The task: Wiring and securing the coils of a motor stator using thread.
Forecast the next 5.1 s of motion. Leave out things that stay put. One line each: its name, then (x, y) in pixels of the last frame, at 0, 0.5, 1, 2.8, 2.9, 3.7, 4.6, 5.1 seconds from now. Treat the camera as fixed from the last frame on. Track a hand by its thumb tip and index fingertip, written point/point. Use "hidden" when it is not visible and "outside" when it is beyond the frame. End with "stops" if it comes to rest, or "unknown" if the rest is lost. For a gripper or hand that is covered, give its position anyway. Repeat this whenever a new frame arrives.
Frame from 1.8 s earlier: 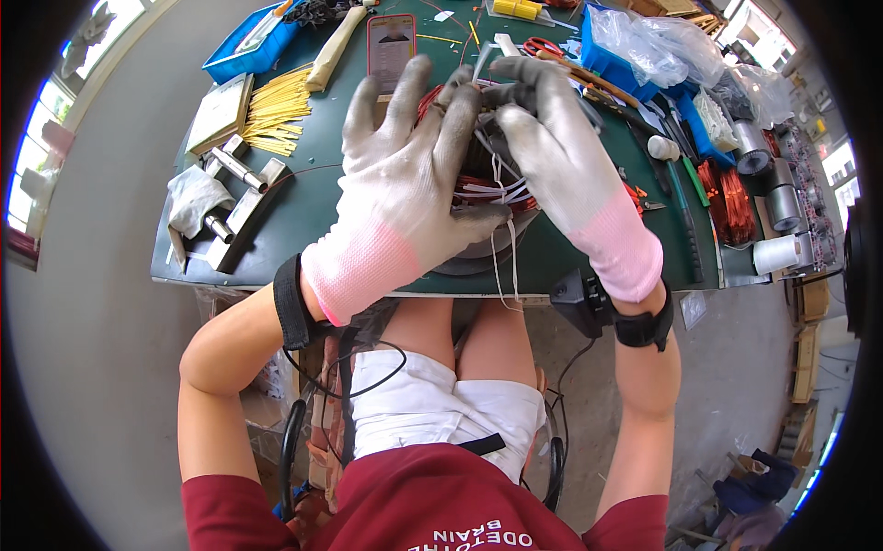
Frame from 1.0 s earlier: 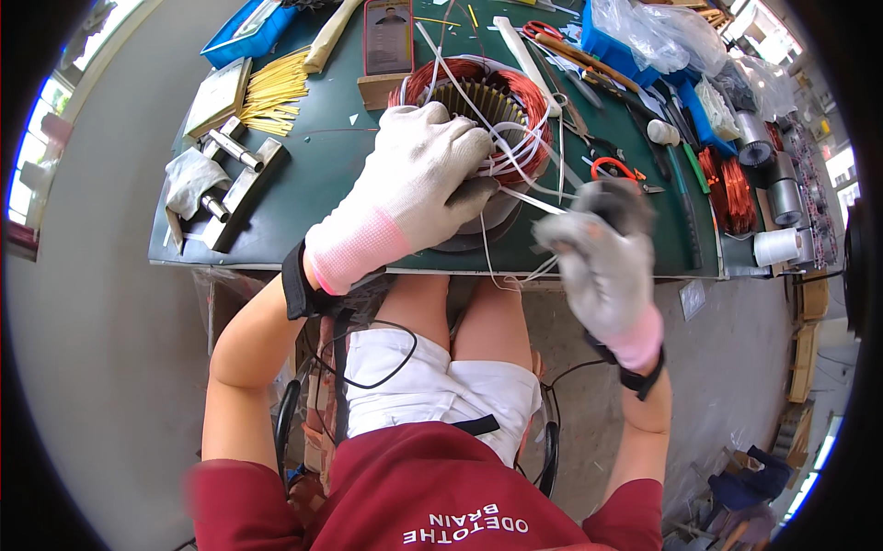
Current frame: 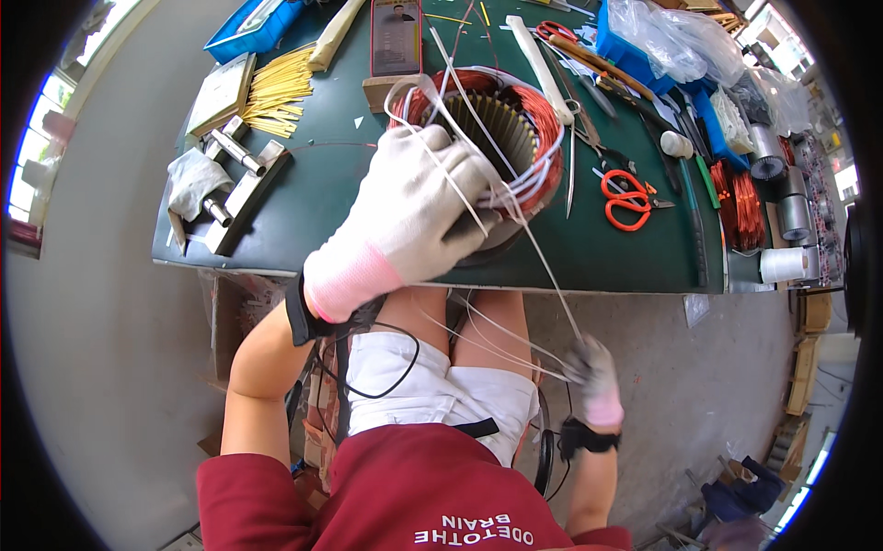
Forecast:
motor stator with copper coils: (483, 145) (479, 149) (484, 140) (475, 159) (472, 155) (478, 173) (485, 156) (481, 155)
white binding thread: (549, 275) (632, 324) (589, 331) (505, 268) (531, 282) (510, 294) stops
left hand: (475, 221)/(484, 189) (502, 250)/(502, 205) (492, 241)/(494, 198) (442, 201)/(449, 175) (444, 203)/(453, 177) (473, 197)/(463, 119) (456, 202)/(498, 177) (452, 220)/(496, 215)
right hand: (586, 347)/(580, 355) (636, 336)/(647, 331) (634, 300)/(648, 285) (541, 370)/(521, 382) (586, 378)/(570, 387) (540, 214)/(546, 195) (538, 191)/(558, 193) (542, 179)/(562, 159)

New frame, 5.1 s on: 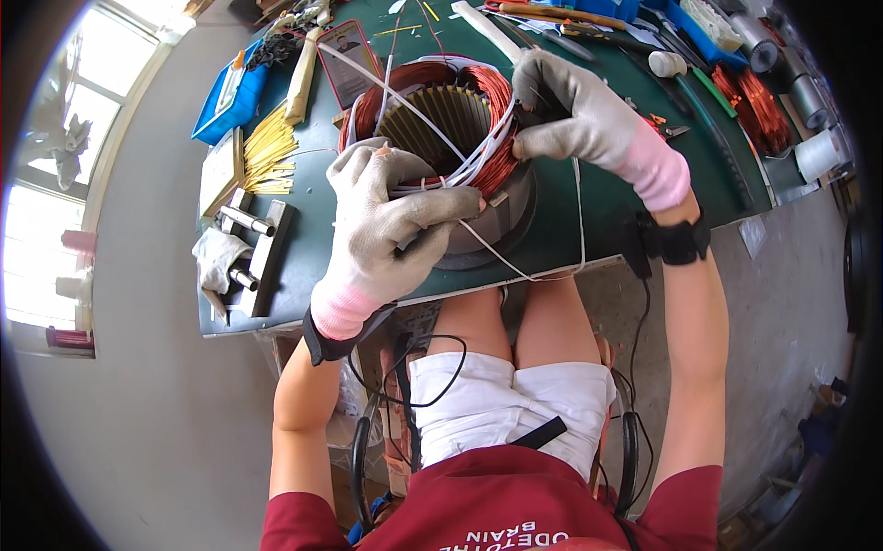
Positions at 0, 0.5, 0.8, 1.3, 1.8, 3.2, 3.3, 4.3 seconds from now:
motor stator with copper coils: (439, 149) (424, 143) (436, 136) (463, 142) (445, 144) (446, 134) (441, 132) (435, 146)
white binding thread: (531, 277) (534, 280) (567, 239) (567, 239) (567, 239) (482, 188) (479, 187) (607, 232)
left hand: (438, 223)/(473, 203) (465, 214)/(457, 184) (500, 211)/(489, 174) (518, 229)/(499, 198) (480, 246)/(450, 194) (439, 222)/(462, 161) (441, 224)/(462, 163) (441, 215)/(449, 171)
right hand: (512, 148)/(527, 119) (435, 93)/(446, 53) (466, 39)/(480, 58) (512, 23)/(544, 62) (523, 90)/(555, 99) (495, 222)/(480, 183) (490, 222)/(471, 185) (703, 375)/(695, 367)

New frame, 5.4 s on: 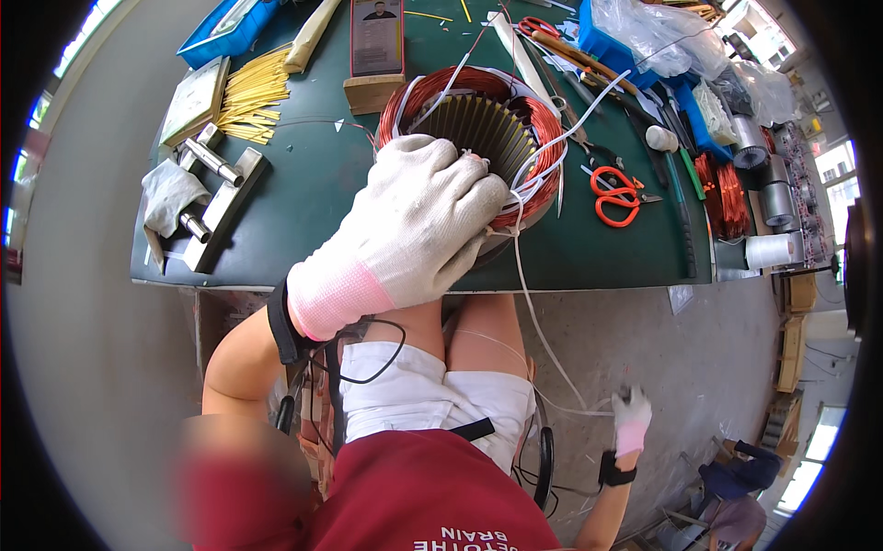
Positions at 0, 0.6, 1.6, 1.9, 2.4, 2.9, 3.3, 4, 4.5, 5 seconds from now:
white binding thread: (538, 328) (501, 289) (437, 313) (505, 262) (544, 318) (530, 309) (601, 315) (577, 327) (588, 347) (598, 323)
white-headed mallet with green handle: (675, 179) (675, 179) (675, 179) (675, 179) (675, 179) (679, 183) (679, 235) (668, 225) (744, 218) (663, 245)
left hand: (468, 235)/(500, 194) (454, 240)/(491, 192) (467, 244)/(471, 215) (472, 242)/(483, 208) (471, 233)/(481, 201) (497, 226)/(506, 194) (498, 232)/(506, 187) (488, 231)/(502, 190) (488, 233)/(500, 196) (477, 235)/(494, 196)
right hand: (616, 397)/(626, 394) (553, 282)/(536, 280) (472, 302)/(452, 300) (561, 268)/(534, 269) (645, 384)/(638, 386) (676, 206)/(691, 189) (695, 277)/(699, 235) (675, 254)/(678, 227) (726, 304)/(731, 263) (669, 283)/(673, 255)

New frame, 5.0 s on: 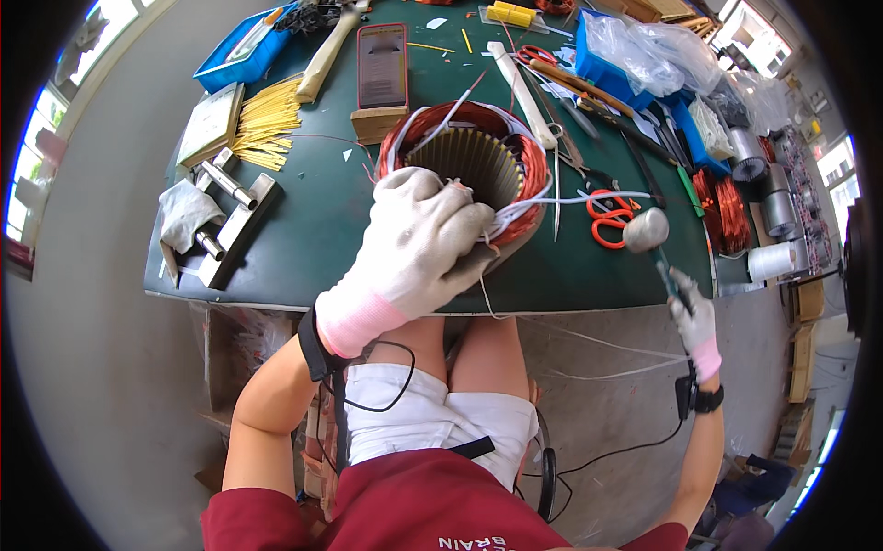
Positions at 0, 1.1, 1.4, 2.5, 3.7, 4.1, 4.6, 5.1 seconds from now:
motor stator with copper coils: (466, 176) (473, 182) (477, 191) (473, 184) (466, 176) (465, 175) (469, 179) (468, 183)
white binding thread: (600, 343) (473, 237) (506, 283) (505, 237) (517, 259) (502, 302) (567, 245) (575, 233)
white-headed mallet with green handle: (661, 262) (679, 238) stops
left hand: (474, 258)/(488, 221) (460, 238)/(473, 191) (462, 251)/(476, 172) (469, 251)/(472, 220) (475, 263)/(482, 229) (476, 245)/(480, 210) (526, 256)/(540, 205) (498, 246)/(505, 224)
right hand: (670, 299)/(673, 272) (491, 250)/(493, 236) (557, 200)/(538, 178) (575, 312)/(572, 296) (562, 317)/(523, 316) (539, 239)/(503, 228) (574, 258)/(549, 270) (620, 215)/(604, 241)

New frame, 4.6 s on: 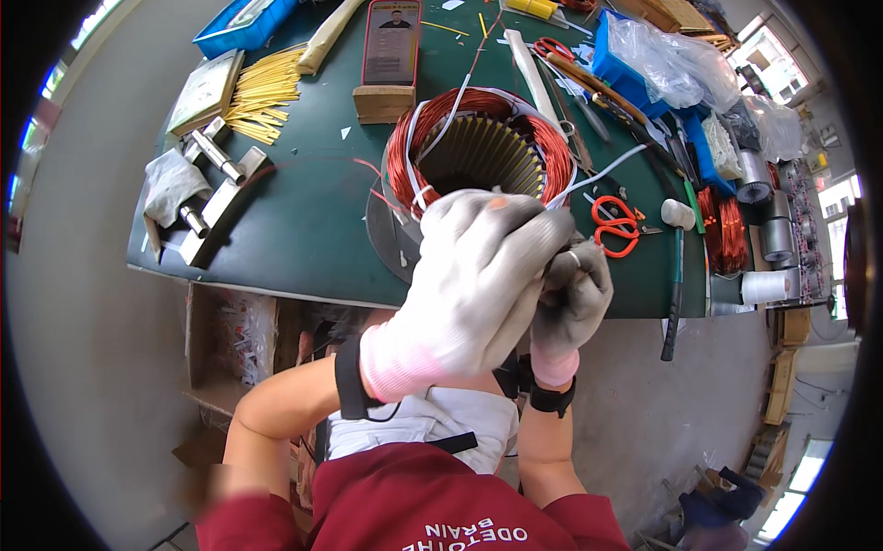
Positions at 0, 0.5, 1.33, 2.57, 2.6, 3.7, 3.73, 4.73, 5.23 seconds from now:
motor stator with copper coils: (479, 176) (474, 177) (473, 184) (479, 174) (476, 173) (467, 176) (473, 177) (461, 171) (462, 167)
white binding thread: (574, 259) (582, 244) (477, 267) (570, 368) (568, 361) (517, 289) (520, 292) (484, 303) (466, 297)
left hand: (531, 268)/(554, 216) (500, 250)/(512, 230) (470, 235)/(464, 209) (455, 245)/(473, 200) (455, 248)/(475, 203) (461, 258)/(473, 223) (463, 257)/(476, 222) (453, 234)/(463, 203) (458, 235)/(467, 207)
right hand: (581, 275)/(551, 282) (633, 234)/(611, 257) (525, 297)/(508, 304) (495, 259)/(508, 230) (487, 255)/(500, 224) (553, 398)/(554, 394) (557, 420)/(559, 418) (571, 348)/(583, 337) (508, 241)/(519, 234)

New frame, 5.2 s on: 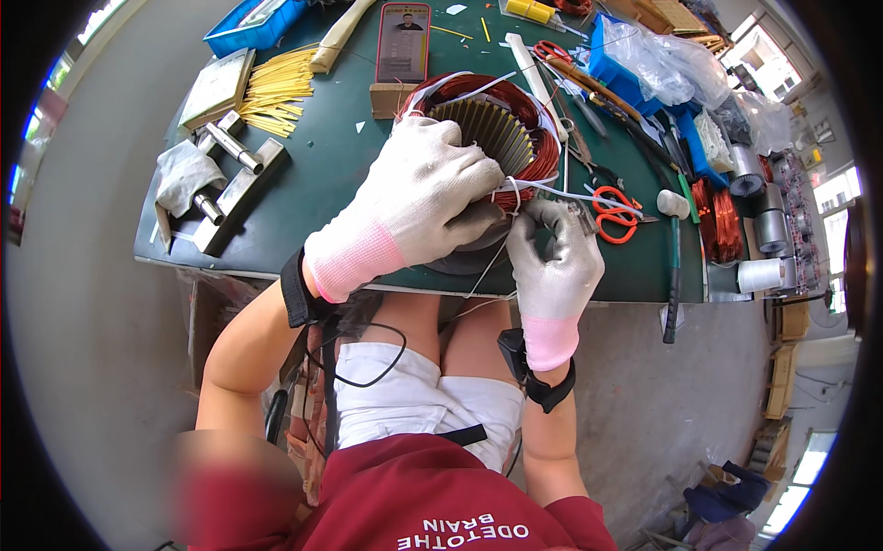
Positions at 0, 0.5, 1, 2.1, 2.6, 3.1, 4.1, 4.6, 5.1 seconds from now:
white binding thread: (486, 273) (491, 273) (499, 255) (534, 232) (553, 240) (500, 272) (533, 272) (481, 292) (505, 271)
left hand: (479, 213)/(488, 187) (487, 215)/(497, 190) (496, 222)/(501, 193) (500, 205)/(500, 176) (502, 222)/(520, 210) (496, 242)/(514, 217) (465, 202)/(453, 179) (479, 199)/(483, 167) (469, 213)/(500, 188)
right hand: (523, 220)/(533, 213) (536, 211)/(545, 207) (538, 215)/(545, 202) (545, 279)/(520, 282) (559, 285)/(542, 280) (529, 264)/(488, 279) (610, 336)/(602, 337) (589, 242)/(582, 244) (531, 181)/(551, 183)

